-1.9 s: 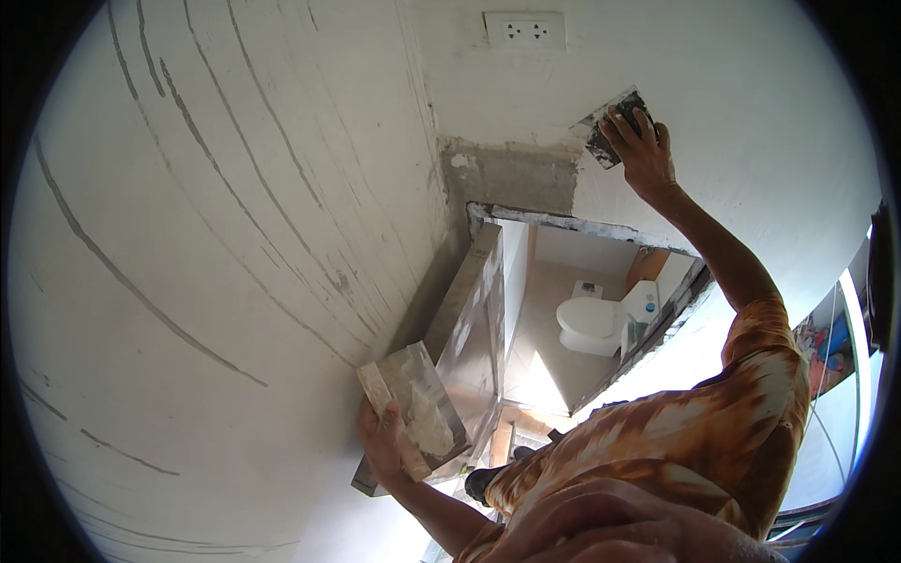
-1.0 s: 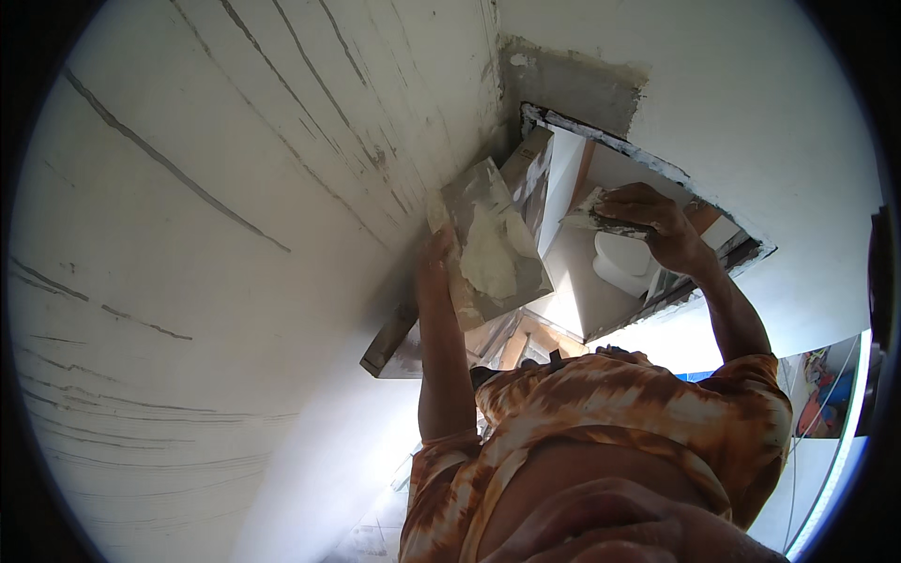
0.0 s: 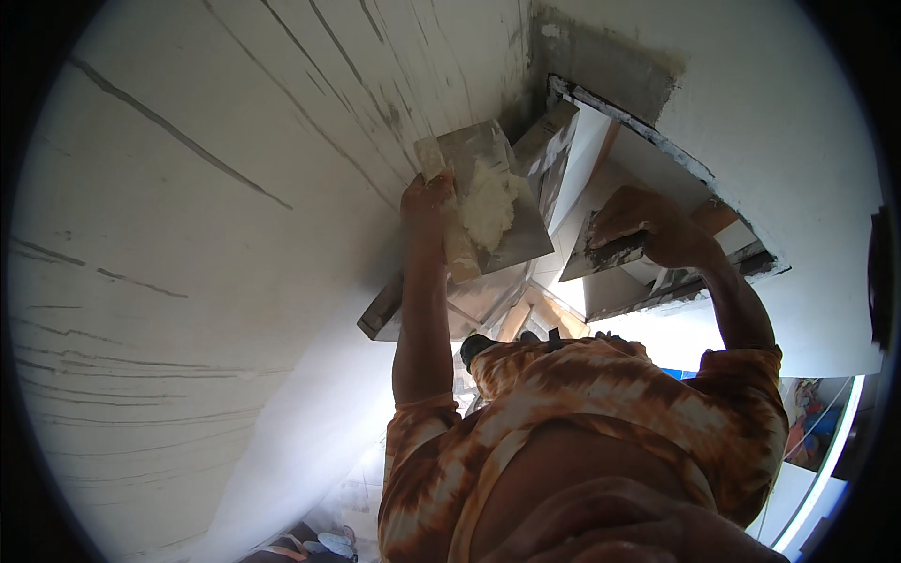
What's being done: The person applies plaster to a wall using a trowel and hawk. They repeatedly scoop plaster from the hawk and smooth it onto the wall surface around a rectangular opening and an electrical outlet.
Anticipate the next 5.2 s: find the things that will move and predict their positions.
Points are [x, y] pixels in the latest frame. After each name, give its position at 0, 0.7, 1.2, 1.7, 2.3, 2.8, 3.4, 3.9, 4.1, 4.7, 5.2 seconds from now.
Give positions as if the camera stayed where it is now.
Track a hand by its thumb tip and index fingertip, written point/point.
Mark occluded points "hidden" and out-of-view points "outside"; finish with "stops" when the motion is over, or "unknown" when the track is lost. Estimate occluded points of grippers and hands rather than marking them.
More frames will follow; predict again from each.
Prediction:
wide metal plaster hawk with wooden grip: [484, 201] [522, 211] [524, 226] [512, 225] [486, 183] [448, 245] stops
small dark plastering trowel: [602, 245] [607, 222] [614, 241] [624, 222] [588, 226] [565, 16] outside outside [592, 0] [607, 38] [699, 42]
left hand: [451, 169]/[458, 165] [478, 205]/[491, 196] [486, 195]/[497, 192] [482, 194]/[490, 196] [449, 180]/[448, 160] [431, 227]/[428, 210] [438, 229]/[433, 215] [438, 226]/[432, 211] [434, 230]/[427, 216] stops
right hand: [620, 244]/[602, 240] [608, 237]/[599, 214] [653, 249]/[618, 235] [641, 220]/[607, 225] [620, 220]/[591, 221] [584, 33]/[562, 25] outside [562, 9]/[550, 0] [603, 19]/[587, 6] [622, 60]/[600, 46] [704, 67]/[686, 39]

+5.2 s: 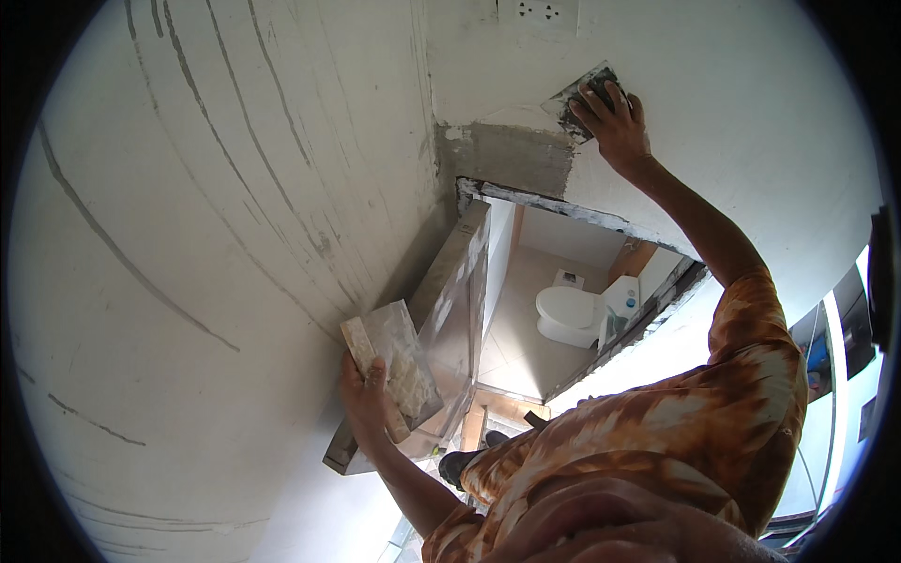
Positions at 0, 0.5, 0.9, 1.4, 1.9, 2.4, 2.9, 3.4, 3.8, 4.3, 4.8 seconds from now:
small dark plastering trowel: [587, 103] [468, 119] [583, 101] [465, 138] [588, 125] [506, 148] [451, 109] [449, 110] [453, 99] [477, 99] [592, 170]
right hand: [596, 125]/[575, 105] [483, 136]/[465, 128] [590, 123]/[573, 100] [481, 158]/[462, 145] [595, 143]/[581, 124] [508, 167]/[499, 149] [464, 125]/[457, 121] [465, 123]/[448, 116] [460, 113]/[450, 104] [487, 117]/[475, 98] [599, 185]/[584, 163]

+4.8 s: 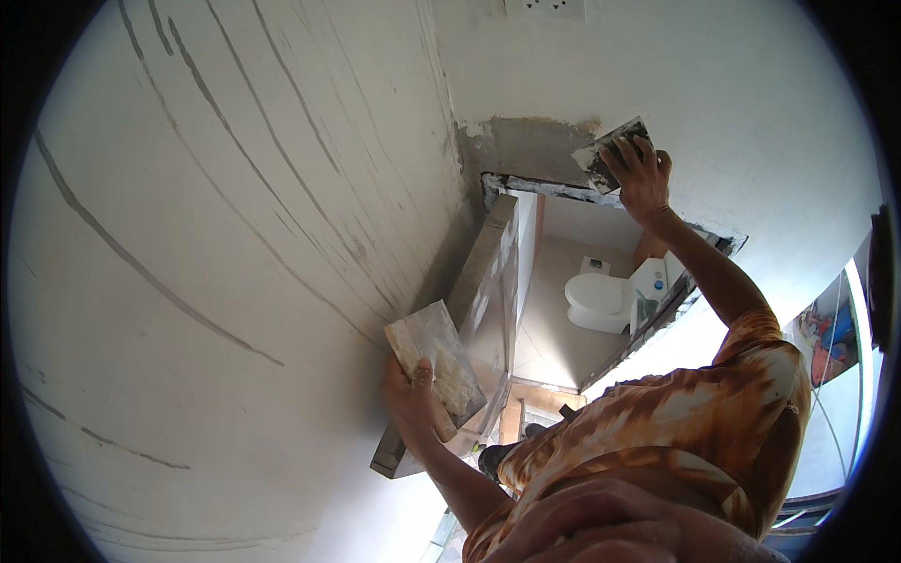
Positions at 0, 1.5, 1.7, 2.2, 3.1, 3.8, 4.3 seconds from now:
small dark plastering trowel: [614, 155] [538, 90] [619, 128] [615, 85] [544, 277] [508, 146] [544, 71]
right hand: [622, 169]/[605, 149] [546, 108]/[533, 89] [623, 141]/[613, 118] [626, 103]/[628, 94] [560, 250]/[546, 252] [524, 157]/[505, 151] [559, 95]/[535, 79]

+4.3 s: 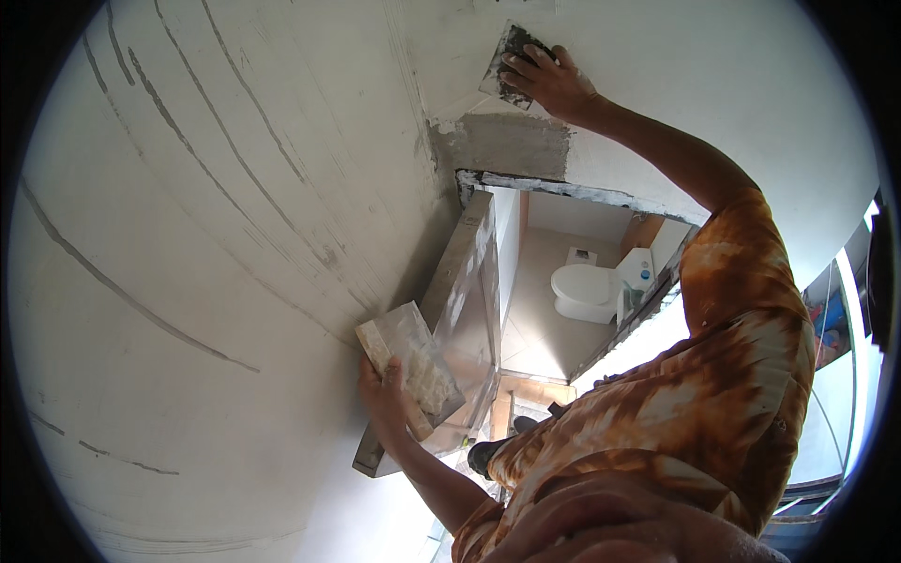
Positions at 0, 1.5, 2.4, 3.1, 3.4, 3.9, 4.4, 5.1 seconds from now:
small dark plastering trowel: [517, 65] [469, 116] [465, 98] [483, 161] [463, 104] [458, 119] [487, 203] [481, 148]
right hand: [533, 88]/[507, 73] [485, 128]/[465, 123] [484, 105]/[462, 103] [507, 159]/[486, 152] [483, 111]/[462, 103] [479, 127]/[463, 116] [502, 212]/[497, 213] [503, 157]/[483, 151]

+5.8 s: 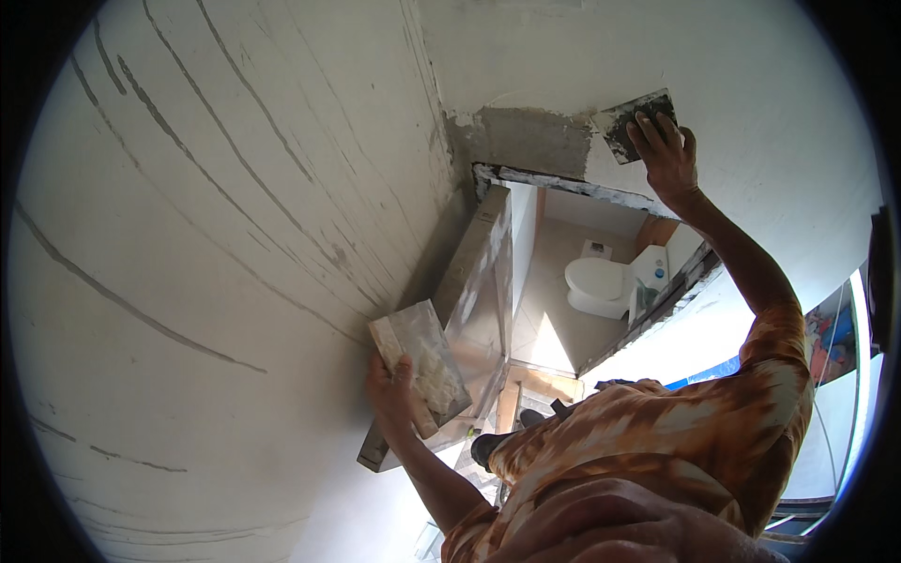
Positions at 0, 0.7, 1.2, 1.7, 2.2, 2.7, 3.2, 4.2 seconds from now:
wide metal plaster hawk with wooden grip: [420, 366] [417, 364] [468, 339] [474, 293] [492, 292] [439, 343] [413, 357] [409, 357]
small dark plastering trowel: [636, 127] [566, 83] [618, 219] [581, 277] [552, 298] [568, 162] [462, 122] [465, 120]
left hand: [406, 357]/[394, 346] [400, 357]/[384, 343] [431, 340]/[443, 324] [432, 297]/[436, 274] [505, 324]/[469, 311] [416, 353]/[401, 344] [398, 356]/[391, 352] [395, 358]/[380, 353]
right hand: [643, 144]/[629, 122] [580, 112]/[564, 95] [633, 240]/[633, 231] [592, 288]/[579, 271] [580, 290]/[563, 280] [583, 165]/[561, 157] [476, 147]/[460, 134] [484, 144]/[467, 128]

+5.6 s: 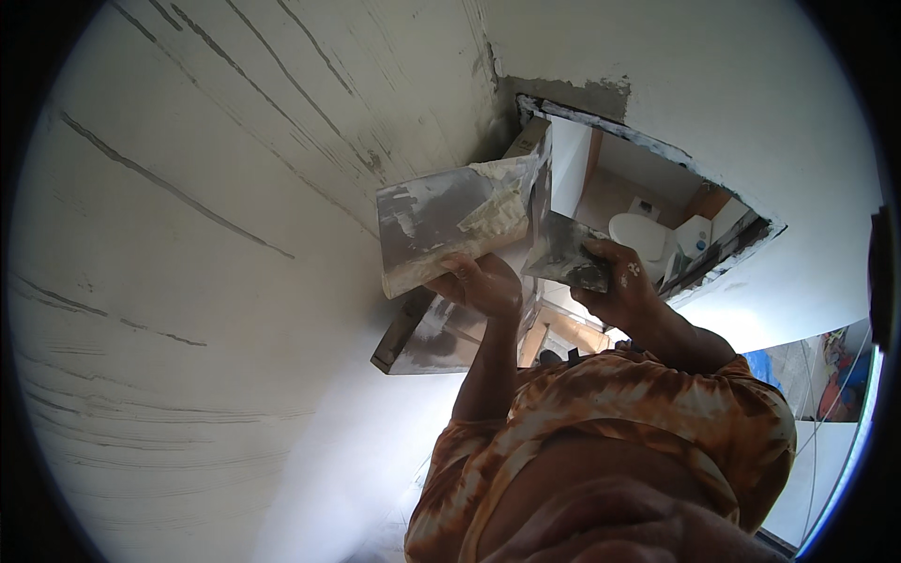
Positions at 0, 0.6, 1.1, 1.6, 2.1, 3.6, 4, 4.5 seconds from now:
wide metal plaster hawk with wooden grip: [455, 218] [460, 247] [434, 269] [433, 272] [430, 270] [424, 272] [426, 280] [534, 254]
small dark plastering trowel: [567, 252] [608, 125] [520, 74] [516, 61] [653, 109] [551, 71] [696, 148] [596, 236]
left hand: [449, 262]/[409, 245] [438, 268]/[423, 258] [419, 263]/[412, 262] [419, 263]/[411, 260] [417, 268]/[410, 270] [398, 274]/[386, 267] [393, 278]/[386, 266] [493, 225]/[515, 220]
right hand: [596, 242]/[574, 242] [647, 120]/[612, 116] [535, 93]/[516, 81] [538, 81]/[518, 66] [650, 124]/[629, 98] [561, 95]/[547, 76] [694, 164]/[685, 137] [602, 243]/[579, 224]

